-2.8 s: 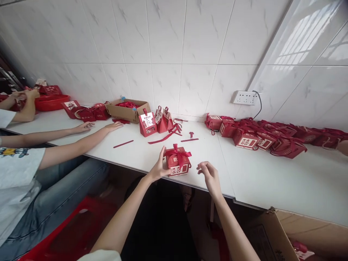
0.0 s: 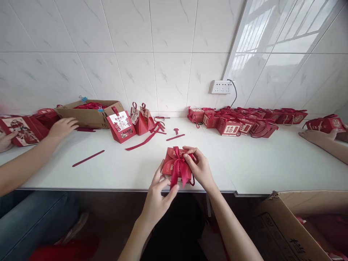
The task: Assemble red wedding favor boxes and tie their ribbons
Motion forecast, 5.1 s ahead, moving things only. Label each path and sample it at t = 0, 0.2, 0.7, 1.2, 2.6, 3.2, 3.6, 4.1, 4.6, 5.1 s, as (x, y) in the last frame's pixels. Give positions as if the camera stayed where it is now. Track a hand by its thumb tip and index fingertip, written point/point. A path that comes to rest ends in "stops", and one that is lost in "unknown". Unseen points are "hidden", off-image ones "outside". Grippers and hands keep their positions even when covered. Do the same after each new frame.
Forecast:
red favor box with ribbon: (178, 165) (177, 166) (177, 169) (177, 168) (170, 181) (172, 185) (170, 187) (171, 182) stops
left hand: (174, 185)/(172, 194) (155, 161)/(158, 167) (177, 157)/(172, 159) (170, 162)/(169, 166) (160, 183)/(160, 195) (158, 185)/(159, 196) (161, 185)/(160, 193) (157, 182)/(154, 198) (156, 182)/(150, 201) (156, 181)/(151, 198)
right hand: (185, 154)/(186, 155) (185, 155)/(186, 157) (184, 158)/(186, 159) (190, 162)/(189, 164) (185, 191)/(186, 195) (189, 179)/(192, 183) unknown

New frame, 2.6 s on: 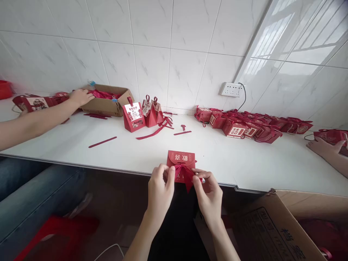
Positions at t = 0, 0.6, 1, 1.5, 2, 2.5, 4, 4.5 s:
left hand: (173, 167)/(171, 178) (171, 169)/(170, 179) (174, 168)/(172, 176) (171, 166)/(167, 180) (169, 166)/(163, 181) (169, 166)/(164, 179) (185, 167)/(182, 161) (179, 167)/(178, 166)
right hand: (195, 177)/(195, 180) (199, 166)/(199, 172) unknown

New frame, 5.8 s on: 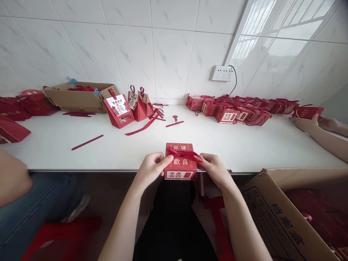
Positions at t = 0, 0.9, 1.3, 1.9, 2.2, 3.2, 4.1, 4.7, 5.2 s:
left hand: (173, 156)/(158, 167) (136, 148)/(127, 159) (128, 147)/(121, 155) (147, 146)/(147, 140) (186, 155)/(186, 150) (179, 152)/(181, 153) (164, 149)/(154, 158) (161, 153)/(151, 161) (150, 153)/(142, 159)
right hand: (193, 156)/(204, 168) (217, 145)/(224, 155) (233, 143)/(239, 153) (214, 139)/(209, 142) (187, 148)/(193, 154) (184, 145)/(193, 152) (187, 147)/(196, 154) (191, 151)/(201, 155) (197, 151)/(205, 158)

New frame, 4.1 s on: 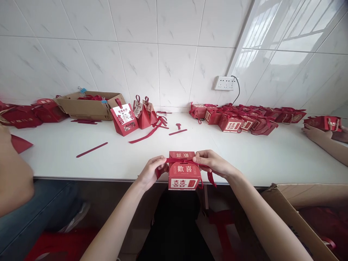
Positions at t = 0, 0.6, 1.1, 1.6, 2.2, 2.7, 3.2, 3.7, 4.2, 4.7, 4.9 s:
left hand: (168, 159)/(158, 168) (165, 164)/(154, 171) (153, 163)/(146, 169) (129, 149)/(119, 156) (164, 111)/(165, 117) (170, 99)/(179, 111) (187, 162)/(185, 159) (184, 162)/(182, 162) stops
right hand: (192, 158)/(201, 165) (196, 162)/(205, 166) (202, 162)/(210, 169) (218, 154)/(216, 154) (186, 137)/(188, 142) (181, 136)/(180, 143) (187, 131)/(187, 136) (189, 128)/(192, 130) (217, 132)/(215, 136) (222, 136)/(219, 141) (228, 138)/(224, 142)

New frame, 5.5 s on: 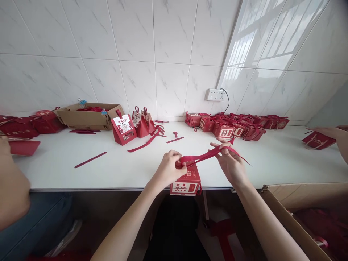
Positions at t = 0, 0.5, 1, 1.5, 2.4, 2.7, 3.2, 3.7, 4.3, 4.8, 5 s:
left hand: (185, 166)/(183, 168) (187, 166)/(186, 168) (190, 168)/(189, 169) (185, 161)/(184, 163) (120, 177)/(108, 170) (160, 162)/(162, 166) (172, 164)/(168, 174) (170, 166)/(166, 176) (169, 168)/(165, 179) stops
right hand: (223, 146)/(220, 151) (225, 148)/(222, 152) (229, 149)/(226, 153) (228, 153)/(227, 160) (205, 162)/(208, 166) (191, 168)/(200, 171) (194, 162)/(203, 170) (196, 164)/(204, 173) stops

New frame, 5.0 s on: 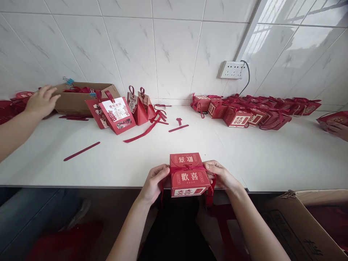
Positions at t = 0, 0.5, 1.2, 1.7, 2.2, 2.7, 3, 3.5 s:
left hand: (171, 169)/(167, 180) (171, 168)/(164, 181) (166, 161)/(160, 170) (169, 168)/(170, 169) (190, 156)/(185, 163) (181, 157)/(182, 158) (183, 161)/(182, 166) (191, 156)/(192, 160)
right hand: (205, 165)/(214, 175) (204, 166)/(211, 177) (203, 161)/(203, 169) (185, 155)/(182, 159) (185, 160)/(185, 155) (186, 158)/(184, 159) (187, 158)/(186, 162) (195, 157)/(192, 160)

